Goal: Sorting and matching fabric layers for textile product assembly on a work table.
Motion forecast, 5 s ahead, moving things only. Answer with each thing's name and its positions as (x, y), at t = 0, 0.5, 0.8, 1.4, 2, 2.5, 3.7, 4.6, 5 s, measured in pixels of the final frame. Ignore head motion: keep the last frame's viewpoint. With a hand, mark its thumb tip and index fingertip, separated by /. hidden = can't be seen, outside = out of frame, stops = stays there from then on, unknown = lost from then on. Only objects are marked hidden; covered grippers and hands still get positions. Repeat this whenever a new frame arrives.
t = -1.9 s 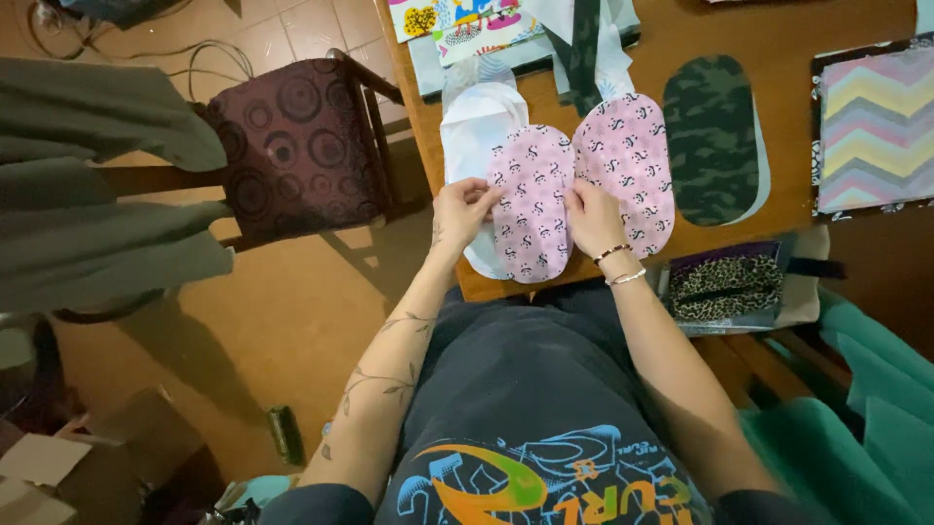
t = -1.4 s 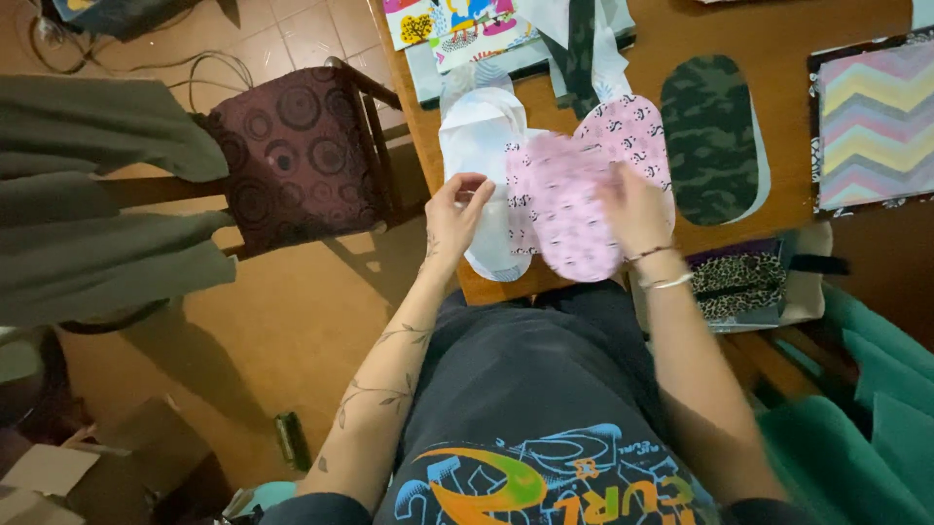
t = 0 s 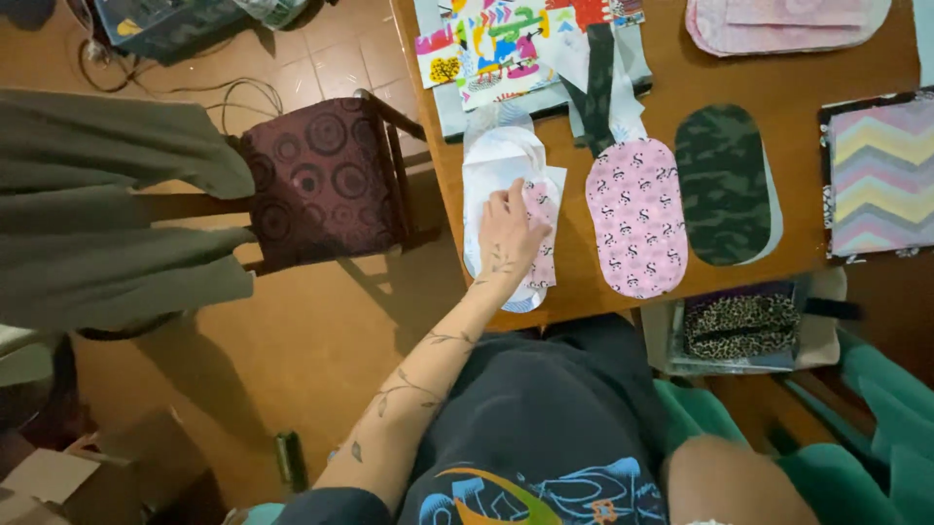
pink patterned oval fabric piece: (638, 217) (638, 217) (638, 217) (645, 215) (647, 214) (647, 209) (647, 209) (651, 202) (654, 213)
pink patterned fabric strip: (541, 233) (567, 183) (621, 72) (608, 83) stops
white oval fabric piece: (489, 197) (489, 197) (489, 197) (489, 197) (489, 197) (515, 221) (522, 220) (514, 236) (514, 236)
left hand: (547, 228)/(518, 182) (586, 179)/(572, 123) (632, 75)/(635, 43) (609, 243)/(580, 213) (634, 242)/(603, 207) (494, 231)/(473, 211) (524, 197)/(501, 171) (681, 215)/(652, 206) (653, 212)/(638, 213)
right hand: (703, 376)/(709, 378) (705, 417)/(706, 423) (778, 471)/(773, 484) (685, 240)/(701, 210) (700, 212)/(725, 173) (559, 234)/(572, 213) (737, 191)/(783, 171) (680, 228)/(678, 219) (676, 218)/(682, 208)

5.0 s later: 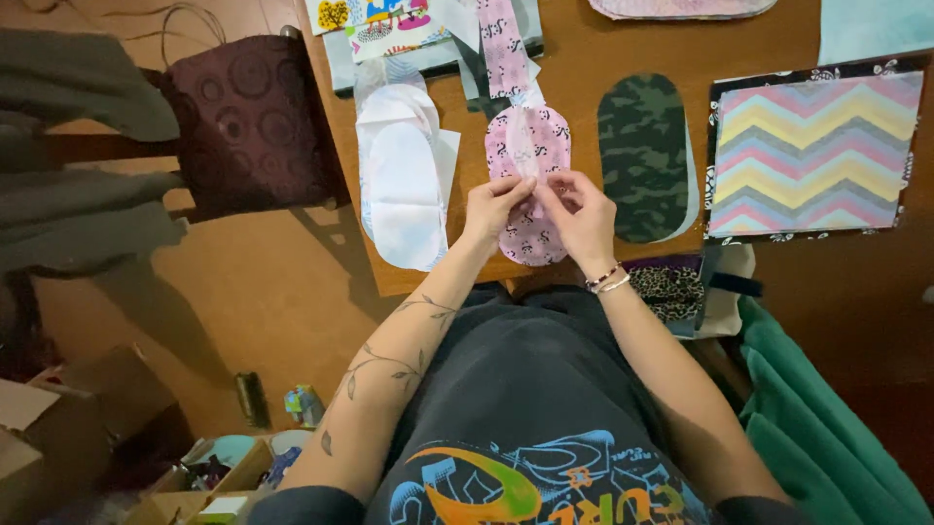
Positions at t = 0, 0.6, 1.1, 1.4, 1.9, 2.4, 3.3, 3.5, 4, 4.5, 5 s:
left hand: (538, 180)/(531, 179) (521, 186)/(510, 194) (540, 180)/(529, 171) (521, 178)/(520, 178) (511, 183)/(502, 180) (534, 181)/(524, 174) (548, 188)/(528, 175) (541, 186)/(524, 181) (525, 181)/(521, 189) (542, 185)/(525, 187) (533, 186)/(523, 191)
right hand: (539, 189)/(546, 179) (552, 184)/(558, 171) (534, 187)/(541, 174) (542, 183)/(548, 170) (557, 181)/(559, 166) (542, 188)/(537, 178) (541, 152)/(550, 136) (525, 163)/(530, 144) (551, 141)/(562, 138) (543, 146)/(534, 148) (523, 161)/(546, 112)

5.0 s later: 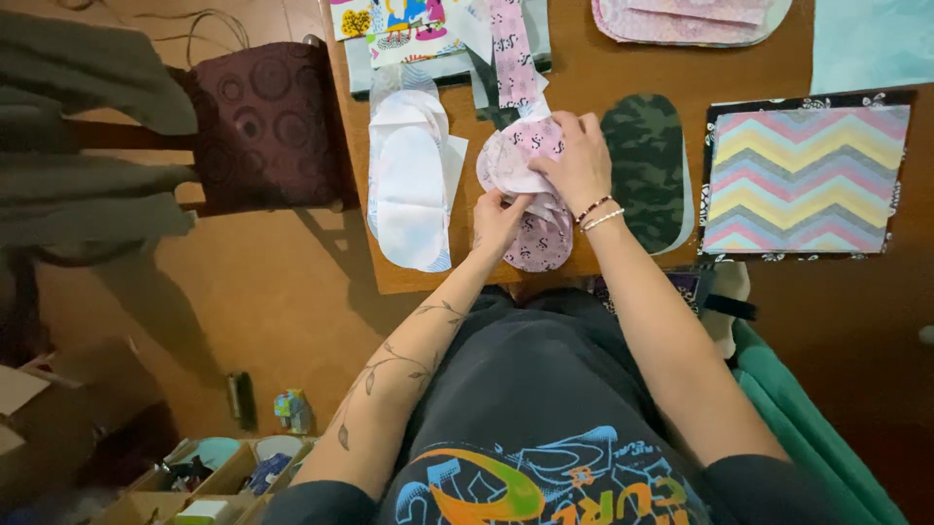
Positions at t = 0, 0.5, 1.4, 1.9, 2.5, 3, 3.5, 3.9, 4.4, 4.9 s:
pink patterned oval fabric piece: (527, 185) (523, 187) (528, 182) (526, 179) (523, 178) (526, 181) (532, 176) (532, 191) (527, 200) (551, 186)
left hand: (536, 190)/(526, 196) (530, 192)/(522, 196) (536, 186)/(528, 190) (536, 184)/(527, 188) (539, 187)/(527, 192) (546, 201)/(534, 183) (535, 190)/(531, 188) (517, 182)/(518, 184) (521, 183)/(521, 193) (559, 208)/(524, 135)
right hand: (528, 165)/(552, 119) (534, 164)/(547, 126) (545, 161)/(557, 144) (548, 159)/(549, 157) (549, 170)/(546, 165) (540, 176)/(545, 169) (529, 200)/(527, 196) (550, 172)/(579, 139) (535, 182)/(531, 180) (558, 175)/(576, 136)

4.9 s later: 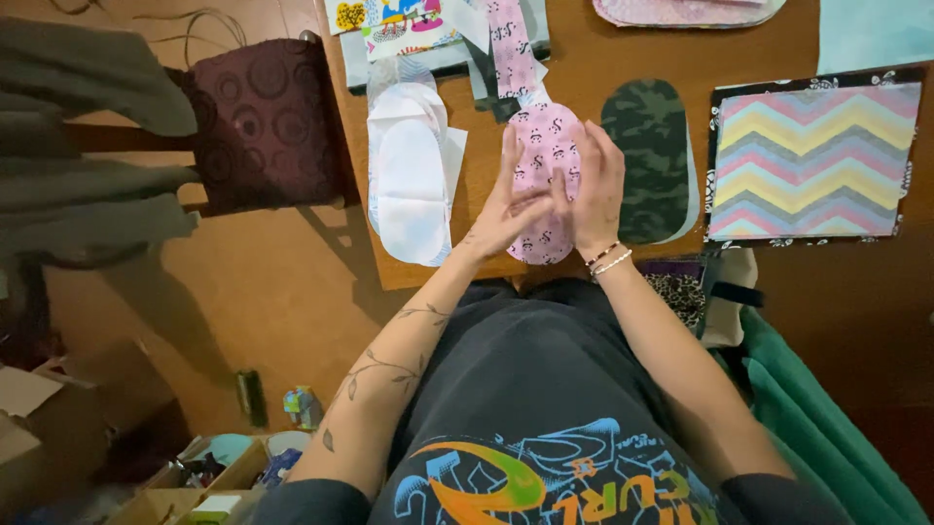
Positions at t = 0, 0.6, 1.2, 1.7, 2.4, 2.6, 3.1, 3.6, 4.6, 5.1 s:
pink patterned oval fabric piece: (544, 181) (564, 174) (564, 185) stops
pink patterned fabric strip: (511, 44) (511, 44) (511, 44) (511, 44) (511, 44) (511, 44) (511, 44) (511, 24) (542, 25) outside
white oval fabric piece: (413, 191) (403, 193) (412, 191) (439, 201) (442, 210) (447, 208) (453, 202) (466, 190) stops
camouflage fabric strip: hidden hidden hidden hidden hidden hidden hidden (496, 98) (506, 27) (492, 79)
bunch of white fabric strips: (536, 92) (536, 92) (536, 92) (536, 92) (536, 92) (536, 92) (536, 92) (490, 38) (500, 70) (502, 52)
left hand: (554, 202)/(518, 129) (396, 215)/(383, 196) (385, 191)/(375, 171) (418, 215)/(419, 191) (428, 174)/(441, 188) (433, 172)/(439, 171) (435, 172)/(426, 142) (438, 161)/(433, 134) (492, 17)/(482, 5) (485, 62)/(482, 68)
right hand: (553, 169)/(570, 128) (534, 214)/(527, 183) (437, 163)/(444, 157) (458, 182)/(462, 173) (474, 184)/(478, 185) (473, 177)/(485, 171) (468, 130)/(486, 122) (489, 37)/(520, 31) (517, 2)/(510, 1) outside

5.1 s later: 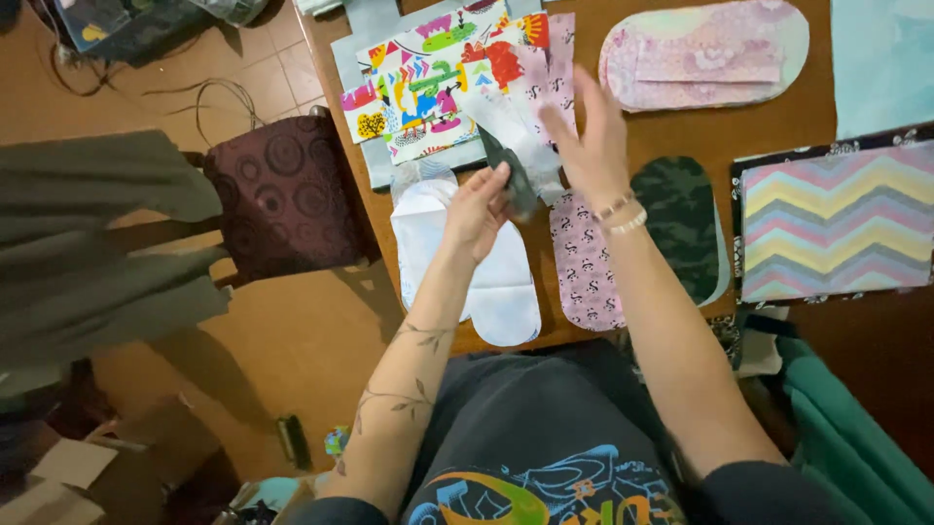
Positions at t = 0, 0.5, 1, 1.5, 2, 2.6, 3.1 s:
pink patterned fabric strip: (556, 76) (556, 76) (556, 76) (556, 76) (556, 76) (550, 79) (487, 236)
camouflage fabric strip: (517, 184) (675, 236) hidden hidden hidden hidden hidden
left hand: (509, 170)/(506, 174) (674, 207)/(673, 191) (672, 186)/(667, 147) (680, 181)/(685, 174) (562, 223)/(561, 205) (535, 189)/(558, 186) (498, 221)/(517, 214)
right hand: (539, 114)/(570, 76) (671, 271)/(692, 269) (700, 271)/(745, 266) (711, 277)/(750, 269) (614, 188)/(640, 170) (552, 126)/(553, 131) (510, 280)/(516, 265)

